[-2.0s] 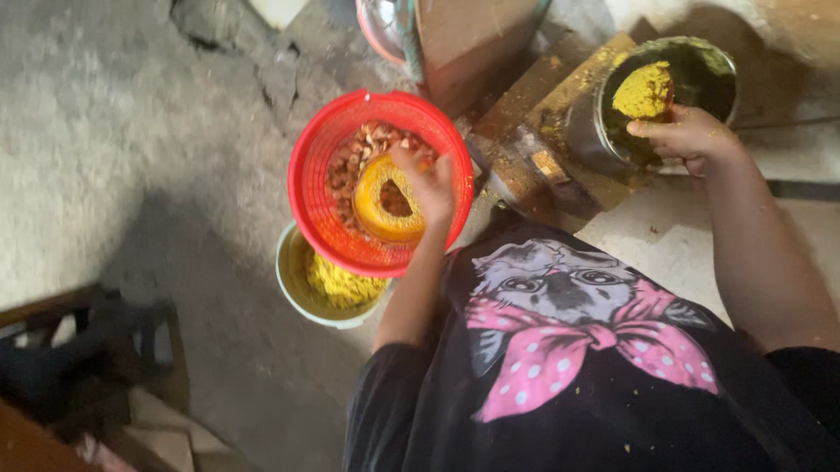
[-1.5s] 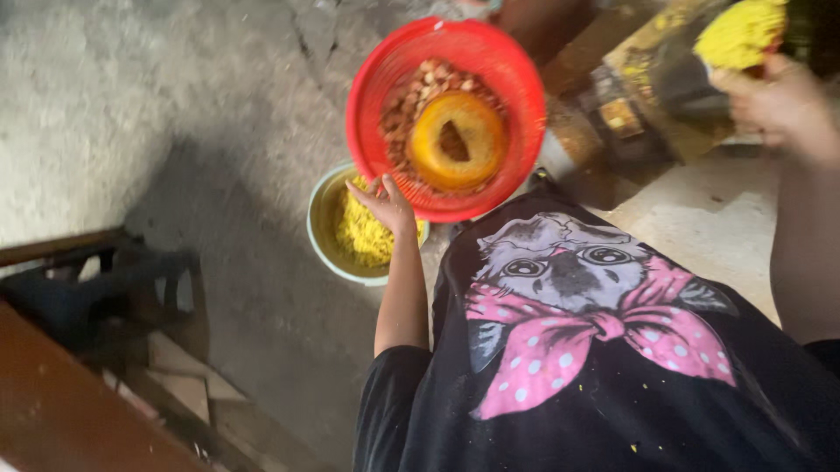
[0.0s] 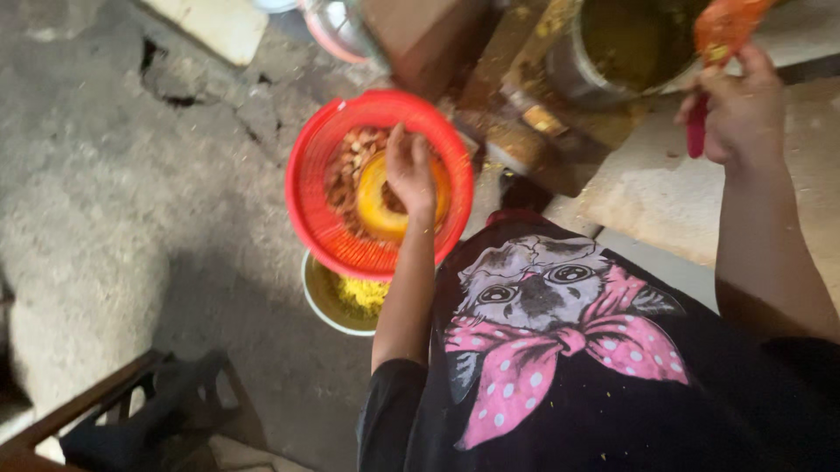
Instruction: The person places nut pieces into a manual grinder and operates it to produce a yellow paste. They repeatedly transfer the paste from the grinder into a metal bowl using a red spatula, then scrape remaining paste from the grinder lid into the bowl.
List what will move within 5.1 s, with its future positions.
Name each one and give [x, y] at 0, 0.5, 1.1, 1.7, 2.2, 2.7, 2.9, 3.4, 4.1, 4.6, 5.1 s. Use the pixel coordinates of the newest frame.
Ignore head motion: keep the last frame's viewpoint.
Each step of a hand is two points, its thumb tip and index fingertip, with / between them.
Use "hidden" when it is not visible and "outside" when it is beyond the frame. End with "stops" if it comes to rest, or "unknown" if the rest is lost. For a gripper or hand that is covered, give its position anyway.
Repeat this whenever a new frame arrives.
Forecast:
red plastic spatula: [717, 52] outside hidden hidden hidden hidden [624, 23] [527, 85] [376, 218] [420, 140] [441, 66]
orange grinder lid with a hole: [396, 197] [396, 197] [396, 197] [396, 197] [396, 197] [396, 197] [396, 197] [396, 197] [396, 197] [396, 197] [447, 136]
left hand: [424, 138]/[405, 123] [632, 102]/[559, 15] [627, 113]/[559, 18] [627, 116]/[558, 19] [628, 118]/[560, 21] [548, 143]/[475, 102] [440, 194]/[388, 188] [404, 238]/[360, 249] [374, 295]/[383, 282] [369, 289]/[380, 276] [436, 143]/[454, 136]
right hand: [702, 71]/[720, 32] [640, 27]/[636, 16] [634, 69]/[644, 55] [557, 97]/[551, 100] [580, 69]/[576, 69] [569, 82]/[564, 73] [634, 51]/[624, 46] [560, 109]/[547, 110] [400, 230]/[393, 220] [424, 163]/[421, 142] [447, 89]/[428, 82]

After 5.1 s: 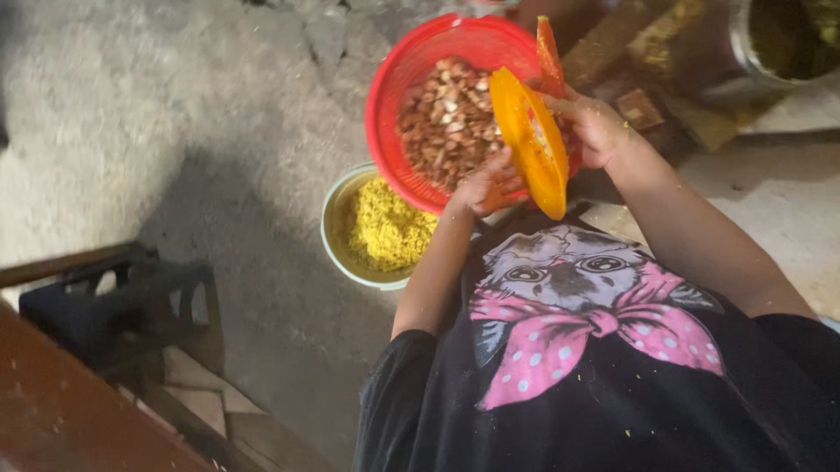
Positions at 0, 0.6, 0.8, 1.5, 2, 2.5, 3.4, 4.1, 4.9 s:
red plastic spatula: [551, 73] outside outside [335, 229] [305, 200] [328, 238] [248, 210] [274, 168] [321, 203]
orange grinder lid with a hole: [530, 142] [730, 21] [615, 70] [288, 240] [268, 264] [252, 266] [259, 240] [260, 232] [243, 244]
left hand: [502, 147]/[514, 149] [667, 89]/[670, 66] [546, 106]/[553, 92] [302, 260]/[302, 242] [264, 303]/[266, 282] [262, 300]/[258, 283] [252, 293]/[253, 274] stops
right hand: [549, 98]/[529, 84] outside [659, 26]/[657, 15] [375, 232]/[342, 213] [346, 199]/[314, 185] [357, 236]/[325, 222] [287, 190]/[244, 194] [315, 175]/[281, 151] [351, 212]/[329, 190]

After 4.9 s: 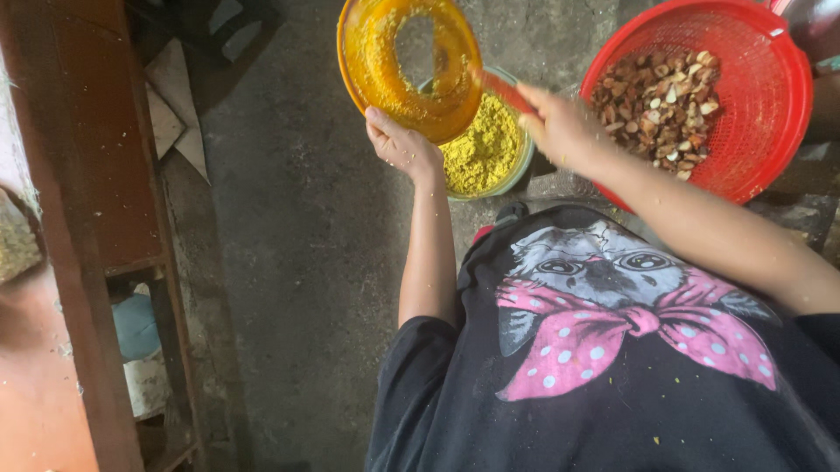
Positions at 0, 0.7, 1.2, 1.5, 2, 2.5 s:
red plastic spatula: [501, 90] [467, 38] [458, 129] [472, 91] [488, 92] [549, 156]
orange grinder lid with a hole: [409, 62] [429, 68] [396, 88] [382, 95] [392, 71] [492, 51]
left hand: [370, 114]/[385, 101] [408, 107]/[420, 106] [362, 112]/[387, 100] [342, 124]/[363, 109] [354, 108]/[376, 96] [420, 83]/[440, 77]
right hand: [521, 123]/[518, 86] [497, 79]/[491, 22] [504, 144]/[464, 119] [506, 127]/[486, 93] [506, 131]/[497, 96] [564, 189]/[569, 158]

